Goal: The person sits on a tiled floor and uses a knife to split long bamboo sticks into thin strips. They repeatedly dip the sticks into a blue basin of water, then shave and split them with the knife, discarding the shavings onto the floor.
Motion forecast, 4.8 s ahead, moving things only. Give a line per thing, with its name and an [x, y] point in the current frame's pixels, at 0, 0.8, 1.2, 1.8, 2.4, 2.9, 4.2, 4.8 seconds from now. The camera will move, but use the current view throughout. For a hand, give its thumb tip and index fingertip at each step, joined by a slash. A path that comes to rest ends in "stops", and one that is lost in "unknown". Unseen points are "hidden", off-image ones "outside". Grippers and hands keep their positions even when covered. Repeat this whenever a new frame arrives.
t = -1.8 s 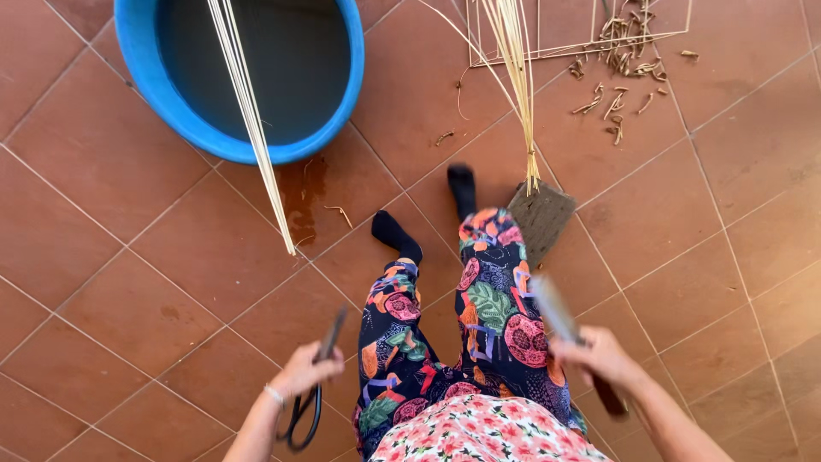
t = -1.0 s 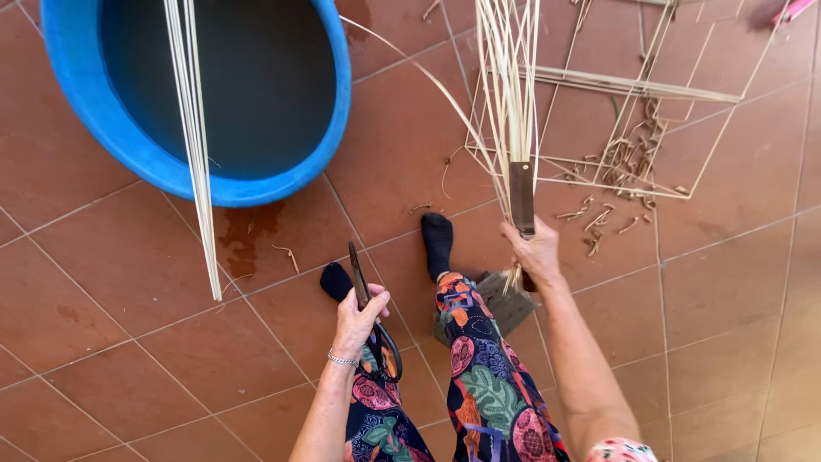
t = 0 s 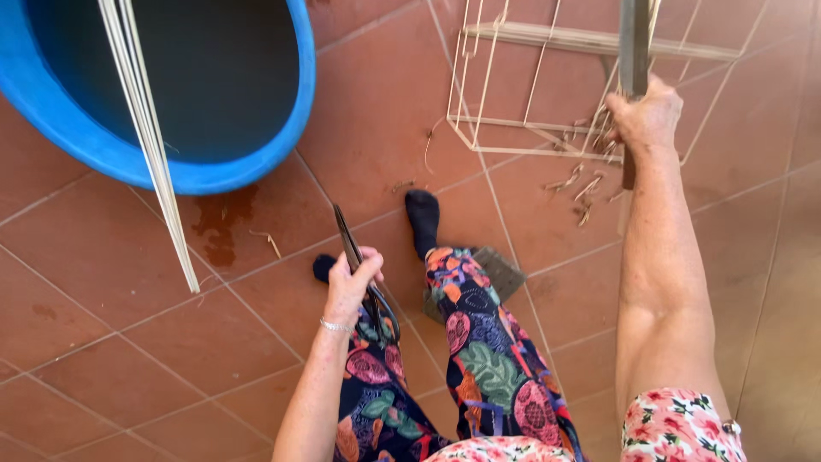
cleaver knife with wooden handle: [632, 90] [520, 78] [547, 101] stops
black metal scissors: [361, 269] [358, 266] [353, 263] [334, 243] [341, 215] [317, 193] [423, 60] [472, 93]
tied bundle of thin bamboo strips: [641, 64] [625, 95] stops
low wooden stool: [485, 278] [485, 278] [485, 278] [471, 282] [460, 297] hidden hidden hidden
left hand: [377, 258]/[374, 255] [358, 248]/[357, 246] [346, 244]/[345, 240] [315, 216]/[312, 209] [299, 224]/[296, 211] [289, 275]/[283, 255] [386, 174]/[379, 151] [257, 238]/[237, 222]
right hand: [618, 91]/[632, 70] [509, 78]/[552, 41] [540, 173]/[540, 169] [504, 237]/[489, 214] [505, 223]/[496, 209] [495, 206]/[491, 196] [424, 185]/[398, 148] [514, 157]/[514, 141]

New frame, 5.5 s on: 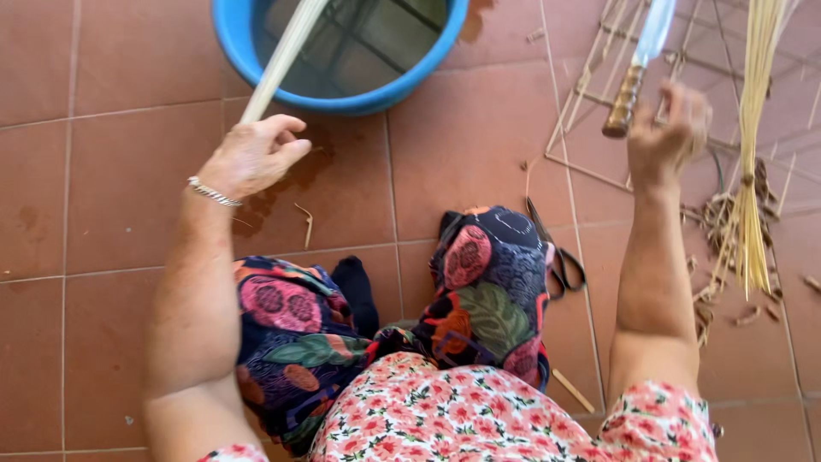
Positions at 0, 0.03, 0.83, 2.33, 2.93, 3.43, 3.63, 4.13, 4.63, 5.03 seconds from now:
cleaver knife with wooden handle: [639, 62] [639, 62] [584, 69] [488, 173] stops
bunch of long bamboo sticks: [290, 45] [290, 45] [296, 67] [134, 97] [221, 207] [163, 231] [164, 201] [165, 211] [155, 218] [111, 212]
left hand: [304, 146]/[299, 129] [303, 150]/[298, 132] [275, 175]/[232, 149] [332, 178]/[317, 159] [213, 251]/[194, 240] [238, 162]/[236, 145] [247, 141]/[247, 131] [259, 114]/[260, 118] [231, 156]/[233, 158] [166, 148]/[167, 148]
right hand: [650, 105]/[662, 91] [647, 96]/[665, 80] [591, 108]/[613, 67] [302, 101]/[279, 93] [351, 79]/[316, 71] [392, 70]/[385, 56] [407, 67]/[404, 59] [416, 81]/[416, 74] [420, 73]/[420, 65] [419, 72]/[419, 64]

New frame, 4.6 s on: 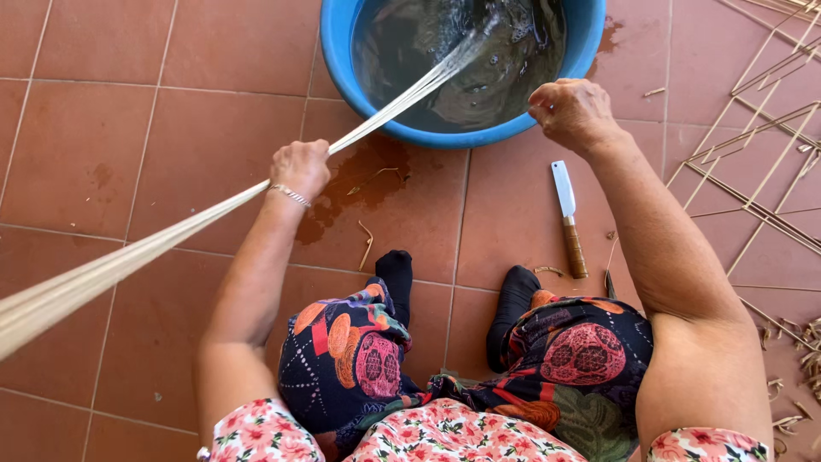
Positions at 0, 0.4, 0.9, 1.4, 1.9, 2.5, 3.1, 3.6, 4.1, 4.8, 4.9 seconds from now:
bunch of long bamboo sticks: [237, 201] [211, 195] [264, 211] [258, 177] [341, 129] [340, 132] [321, 156] [321, 150] [304, 147] [273, 167] [257, 180]
left hand: [320, 153]/[320, 155] [268, 140]/[268, 140] [304, 171]/[300, 170] [321, 132]/[318, 131] [378, 132]/[375, 129] [366, 178]/[341, 140] [356, 166]/[356, 164] [351, 162]/[356, 165] [344, 149]/[343, 156] [339, 118]/[338, 126] [330, 122]/[328, 129]
right hand: [532, 109]/[534, 101] [532, 108]/[533, 100] [527, 104]/[525, 30] [531, 103]/[533, 84] [487, 95]/[480, 96] [495, 105]/[485, 107] [478, 102]/[478, 111] [416, 45]/[412, 47] [456, 99]/[462, 91] [458, 100]/[463, 95] [464, 97]/[469, 92]

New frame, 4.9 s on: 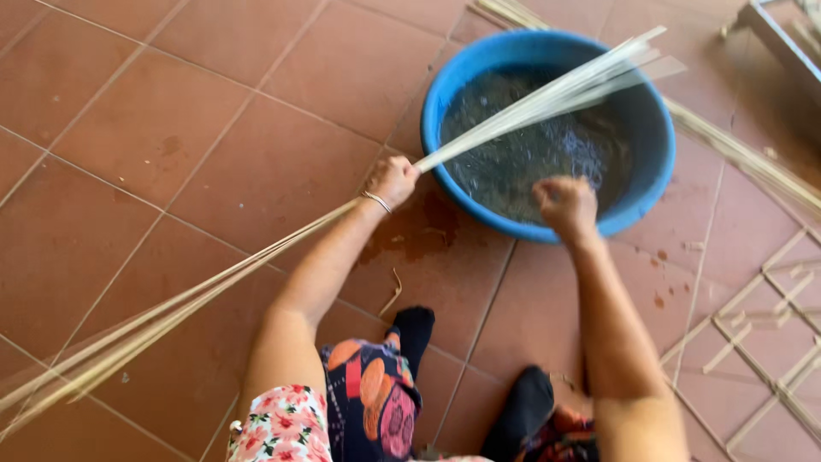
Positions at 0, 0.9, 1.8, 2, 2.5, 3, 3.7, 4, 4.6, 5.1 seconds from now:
cleaver knife with wooden handle: [589, 308] [589, 308] [586, 333] [600, 336] [588, 332] [606, 253] [578, 275] [568, 288] [574, 295] [572, 297]
bunch of long bamboo sticks: [372, 196] [310, 290] [337, 272] stops
single long bamboo stick: hidden hidden [361, 236] [357, 232] [337, 247] [330, 234] [300, 268] [312, 254] [320, 248] [324, 247]
left hand: [416, 170]/[410, 175] [236, 337]/[227, 342] [372, 229]/[372, 230] [389, 213]/[389, 214] [396, 206]/[394, 207] [428, 215]/[426, 221] [518, 236]/[513, 236] [521, 251]/[517, 245] [526, 257]/[520, 254] [528, 260]/[521, 257]
right hand: [535, 188]/[540, 186] [583, 333]/[584, 327] [582, 346]/[600, 327] [596, 348]/[611, 333] [585, 323]/[583, 317] [621, 251]/[598, 221] [607, 262]/[545, 230] [590, 286]/[538, 243] [600, 299]/[536, 251] [596, 300]/[537, 254]

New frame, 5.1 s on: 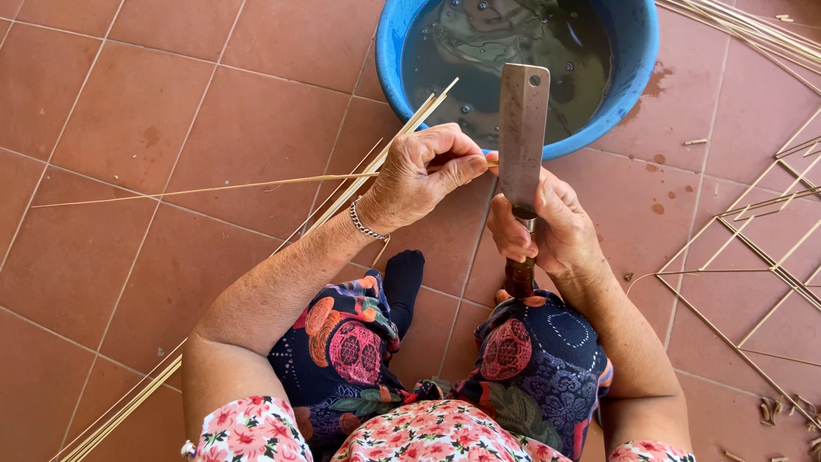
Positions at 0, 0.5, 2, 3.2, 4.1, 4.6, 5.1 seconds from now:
cleaver knife with wooden handle: [521, 186] [518, 188] [542, 170] [527, 182] [516, 184] [527, 184] [549, 178]
single long bamboo stick: [269, 181] [271, 176] [307, 173] [367, 178] [443, 172] [467, 171] [462, 164]
left hand: [485, 164]/[480, 164] [487, 171]/[480, 169] [476, 163]/[466, 164] [482, 173]/[474, 172] [495, 167]/[483, 169] [475, 177]/[464, 181] [458, 163]/[451, 165]
right hand: [549, 187]/[491, 155] [545, 181]/[494, 165] [574, 160]/[503, 143] [555, 166]/[487, 160] [542, 172]/[492, 161] [557, 170]/[492, 161] [584, 168]/[525, 151]

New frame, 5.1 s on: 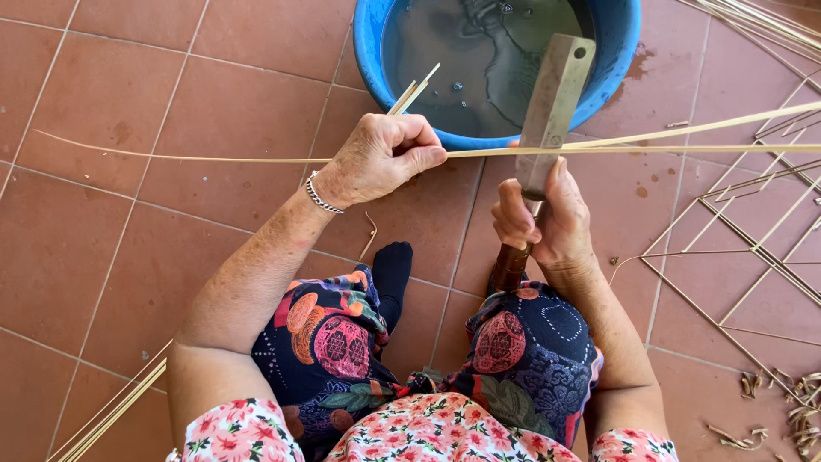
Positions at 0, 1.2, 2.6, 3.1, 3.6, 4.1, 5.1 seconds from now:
cleaver knife with wooden handle: [538, 167] [533, 164] [516, 164] [503, 168] [482, 179] [499, 159] [497, 136]
single long bamboo stick: [449, 154] [465, 153] [456, 152] [467, 154] [492, 146] [427, 139] [419, 103]
left hand: [445, 153]/[437, 156] [449, 162]/[436, 166] [456, 155]/[446, 156] [472, 153]/[465, 155] [517, 133]/[511, 126] [411, 79]/[428, 100] [419, 16]/[454, 18]
right hand: [572, 157]/[513, 140] [565, 151]/[497, 145] [540, 149]/[480, 144] [529, 147]/[479, 148] [497, 149]/[478, 167] [516, 128]/[480, 137] [527, 106]/[483, 104]

